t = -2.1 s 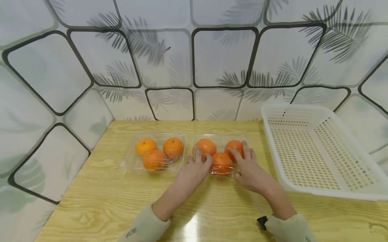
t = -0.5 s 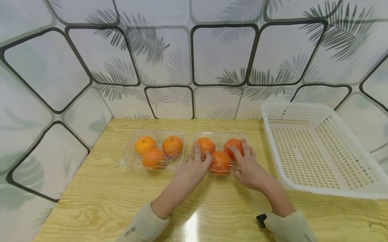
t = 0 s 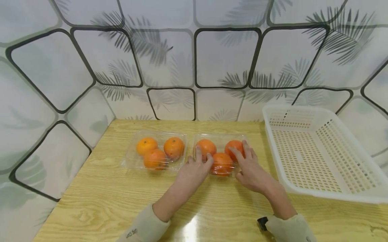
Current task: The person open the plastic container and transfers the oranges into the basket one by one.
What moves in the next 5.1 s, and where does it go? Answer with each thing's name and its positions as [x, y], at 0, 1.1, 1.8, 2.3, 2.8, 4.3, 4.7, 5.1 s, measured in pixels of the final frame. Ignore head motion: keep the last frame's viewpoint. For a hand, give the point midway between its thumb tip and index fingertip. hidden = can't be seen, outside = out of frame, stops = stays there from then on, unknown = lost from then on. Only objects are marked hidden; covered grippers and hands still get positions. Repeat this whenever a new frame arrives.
right hand: [235, 160] [238, 159] [238, 159] [238, 158] [238, 159] [241, 159] [244, 154] [248, 148]

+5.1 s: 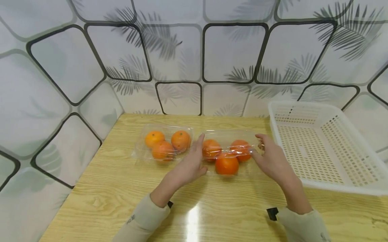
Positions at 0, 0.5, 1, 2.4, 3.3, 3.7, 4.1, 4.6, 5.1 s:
left hand: [205, 151] [202, 152] [200, 155] [199, 164] [198, 164] [199, 164] [200, 163] [200, 163] [201, 158]
right hand: [253, 142] [259, 138] [258, 133] [254, 130] [249, 132] [249, 131] [248, 133] stops

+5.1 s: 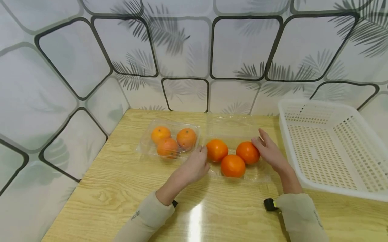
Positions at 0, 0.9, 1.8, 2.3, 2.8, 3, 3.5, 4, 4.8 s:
orange: [217, 151] [217, 151] [217, 151] [217, 151] [216, 150] [216, 150] [215, 149] [219, 143] [228, 136]
right hand: [255, 133] [244, 138] [215, 145] [210, 148] [211, 148] [213, 148] [213, 149] [217, 143] [226, 136]

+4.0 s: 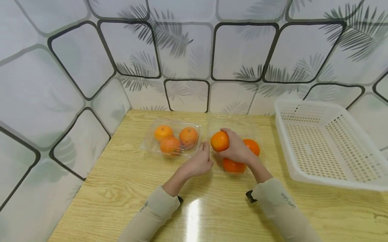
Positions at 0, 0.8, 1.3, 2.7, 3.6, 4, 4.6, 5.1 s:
orange: [220, 141] [229, 134] [239, 131] [297, 111] [305, 111] [294, 124] [293, 131] [296, 137]
right hand: [218, 141] [227, 134] [235, 130] [291, 110] [301, 112] [292, 126] [288, 133] [290, 137]

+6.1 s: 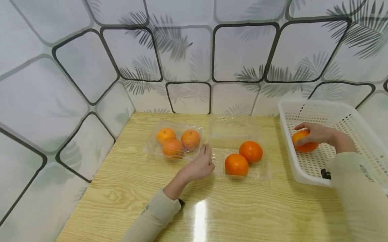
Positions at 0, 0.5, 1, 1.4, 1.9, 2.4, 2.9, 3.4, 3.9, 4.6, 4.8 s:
right hand: [294, 136] [294, 136] [296, 135] [299, 133] [300, 128] [299, 118] [290, 115] [278, 115] unknown

